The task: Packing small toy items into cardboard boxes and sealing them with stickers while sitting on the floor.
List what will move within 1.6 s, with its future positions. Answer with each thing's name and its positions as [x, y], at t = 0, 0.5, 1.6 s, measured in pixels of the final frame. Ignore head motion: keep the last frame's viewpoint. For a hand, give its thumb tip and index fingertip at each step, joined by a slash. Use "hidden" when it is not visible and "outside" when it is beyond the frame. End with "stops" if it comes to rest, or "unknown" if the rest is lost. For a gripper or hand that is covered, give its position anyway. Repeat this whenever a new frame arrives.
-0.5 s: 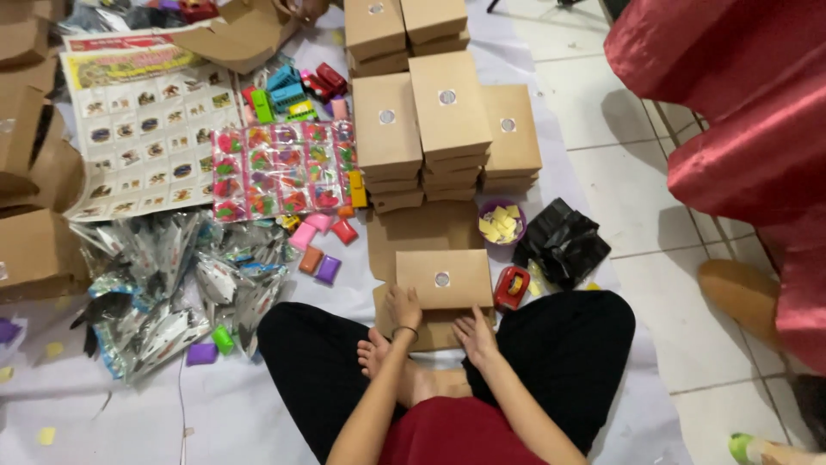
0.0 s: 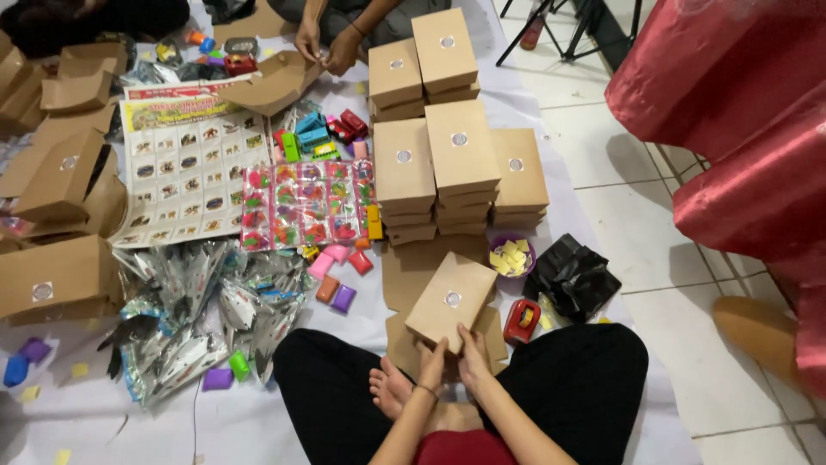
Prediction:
sealed brown cardboard box with round sticker: [452, 301] [565, 218] [522, 152]
left hand: [444, 337]/[423, 333] [406, 355]/[406, 349] [341, 286]/[377, 264]
right hand: [460, 325]/[463, 324] [594, 239]/[586, 235] [589, 178]/[598, 175]

